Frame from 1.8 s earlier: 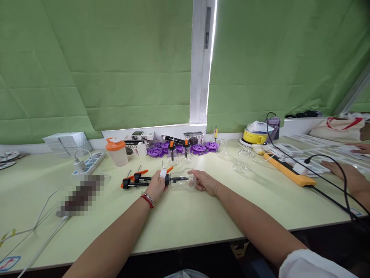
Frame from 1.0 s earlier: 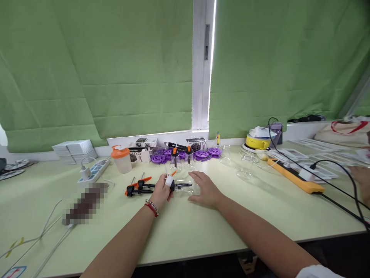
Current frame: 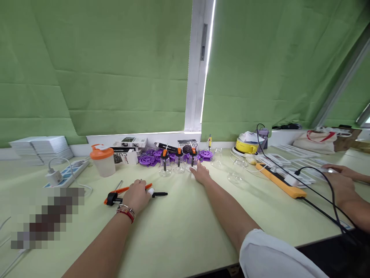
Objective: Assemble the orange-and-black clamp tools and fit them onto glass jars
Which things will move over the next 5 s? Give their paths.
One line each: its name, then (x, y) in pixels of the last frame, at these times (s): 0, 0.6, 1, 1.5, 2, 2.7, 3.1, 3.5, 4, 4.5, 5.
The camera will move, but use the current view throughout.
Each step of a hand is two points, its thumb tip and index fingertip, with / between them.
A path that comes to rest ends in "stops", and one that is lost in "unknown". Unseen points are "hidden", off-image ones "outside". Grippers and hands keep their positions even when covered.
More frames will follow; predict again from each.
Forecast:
orange-and-black pump lid: (150, 192) (156, 194) (157, 187) (155, 184) (161, 187) (163, 188) (164, 190) (166, 188) (162, 193) stops
clear glass jar: (237, 171) (239, 166) (228, 165) (188, 177) (179, 184) (183, 187) (183, 189) (182, 188) (178, 191) stops
left hand: (150, 189)/(146, 188) (159, 203)/(160, 190) (160, 192)/(159, 185) (158, 189)/(156, 179) (164, 193)/(163, 181) (164, 195)/(164, 182) (166, 197)/(167, 184) (168, 194)/(165, 179) (159, 182)/(162, 186) stops
right hand: (191, 168)/(197, 161) (225, 169)/(247, 164) (222, 170)/(237, 164) (200, 179)/(190, 166) (187, 191)/(178, 175) (185, 200)/(184, 176) (187, 188)/(184, 179) (186, 195)/(183, 176) (180, 203)/(179, 179) (182, 203)/(178, 177) (183, 202)/(180, 178)

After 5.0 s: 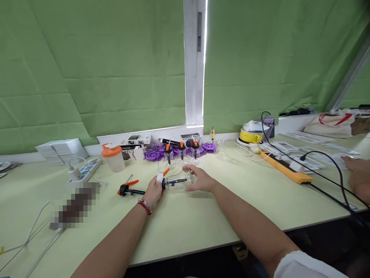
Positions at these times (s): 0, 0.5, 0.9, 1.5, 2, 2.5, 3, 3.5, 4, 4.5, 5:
right hand: (186, 190)/(183, 169) (188, 173)/(185, 171) (188, 169)/(187, 180) (189, 168)/(185, 177) (188, 169)/(188, 179) (188, 171)/(187, 177) (188, 170)/(185, 177) (188, 170)/(185, 176) (187, 174)/(184, 172) (187, 179)/(183, 166) (189, 179)/(186, 167)

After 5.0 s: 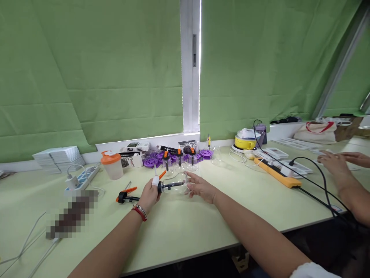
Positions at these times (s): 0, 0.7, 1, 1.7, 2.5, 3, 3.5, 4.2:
orange-and-black pump lid: (161, 187) (162, 197) (163, 197) (163, 197) (161, 196) (161, 195) (164, 198) (201, 168)
clear glass jar: (178, 185) (179, 195) (180, 195) (180, 195) (178, 193) (178, 191) (180, 195) (207, 179)
left hand: (158, 176)/(161, 185) (158, 186)/(162, 194) (159, 187)/(162, 195) (158, 186)/(162, 195) (156, 185)/(161, 193) (157, 186)/(159, 194) (160, 188)/(160, 197) (159, 188)/(157, 183)
right hand: (186, 184)/(184, 173) (189, 185)/(185, 190) (188, 188)/(184, 187) (188, 187)/(183, 190) (185, 195)/(184, 177) (187, 191)/(183, 180) (185, 189)/(182, 182) (202, 184)/(205, 170)

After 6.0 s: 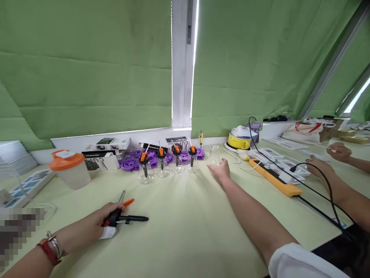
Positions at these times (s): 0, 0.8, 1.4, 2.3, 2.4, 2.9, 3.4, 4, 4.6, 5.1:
orange-and-black pump lid: (117, 216) (123, 212) (125, 217) (137, 219) (137, 219) (133, 222) (137, 226) (136, 224) (133, 222) (132, 222)
clear glass jar: (216, 157) (187, 178) (176, 208) (160, 224) (160, 223) (153, 234) (161, 233) (162, 225) (159, 225) (158, 226)
left hand: (119, 215)/(121, 201) (136, 218)/(133, 198) (136, 226)/(136, 201) (136, 206)/(138, 203) (137, 207)/(140, 207) (130, 203)/(139, 213) (133, 208)/(142, 211) (133, 208)/(139, 211) stops
right hand: (208, 164)/(221, 158) (191, 182)/(193, 171) (184, 201)/(184, 187) (173, 214)/(174, 194) (172, 217)/(174, 194) (165, 234)/(168, 199) (170, 202)/(169, 202) (176, 194)/(170, 209) (174, 196)/(169, 205) (173, 201)/(169, 198)

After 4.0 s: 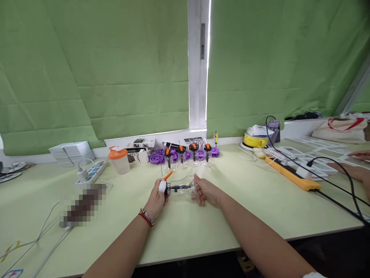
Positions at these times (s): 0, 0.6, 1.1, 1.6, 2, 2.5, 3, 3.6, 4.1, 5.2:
orange-and-black pump lid: (168, 188) (166, 188) (166, 187) (165, 186) (165, 186) (165, 186) (165, 187) (163, 188) (166, 188) (229, 155)
clear glass jar: (186, 188) (184, 187) (183, 187) (182, 185) (182, 186) (181, 186) (182, 187) (180, 186) (183, 189) (228, 167)
left hand: (165, 180)/(168, 184) (164, 179)/(168, 183) (164, 180)/(167, 184) (162, 179)/(166, 184) (161, 178)/(166, 184) (161, 178)/(166, 184) (163, 180)/(165, 184) (159, 178)/(163, 184) (163, 179)/(165, 183) (171, 184)/(161, 174)
right hand: (194, 176)/(189, 188) (193, 176)/(189, 184) (192, 179)/(189, 180) (191, 184)/(188, 176) (190, 186)/(187, 176) (189, 186)/(186, 175) (187, 187)/(185, 173) (185, 190)/(185, 171) (188, 181)/(182, 180) (222, 167)/(229, 159)

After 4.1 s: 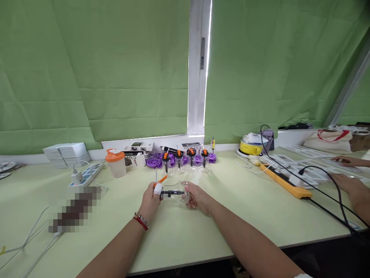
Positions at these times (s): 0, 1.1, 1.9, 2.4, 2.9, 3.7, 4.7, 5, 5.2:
orange-and-black pump lid: (205, 154) (205, 154) (205, 154) (189, 159) stops
clear glass jar: (204, 166) (204, 166) (204, 166) (189, 172) stops
orange-and-black pump lid: (163, 192) (226, 162) (210, 155) (200, 156) stops
clear glass jar: (180, 194) (225, 174) (209, 166) (200, 167) stops
glass jar with orange-and-black lid: (166, 164) (166, 164) (165, 160) (161, 162) (160, 164) (159, 187) (158, 193) (161, 195) (162, 195)
left hand: (160, 184)/(161, 188) (167, 189)/(158, 178) (168, 173)/(165, 165) (163, 175)/(161, 168) (162, 179)/(161, 170) (152, 217)/(168, 198) (163, 180)/(166, 187) (165, 180)/(168, 186) (166, 179)/(168, 185)
right hand: (184, 186)/(179, 185) (218, 173)/(225, 165) (207, 167)/(208, 161) (195, 168)/(198, 162) (197, 167)/(203, 157) (183, 166)/(181, 173) (176, 177)/(180, 183) (177, 177)/(180, 183) (176, 183)/(179, 184)

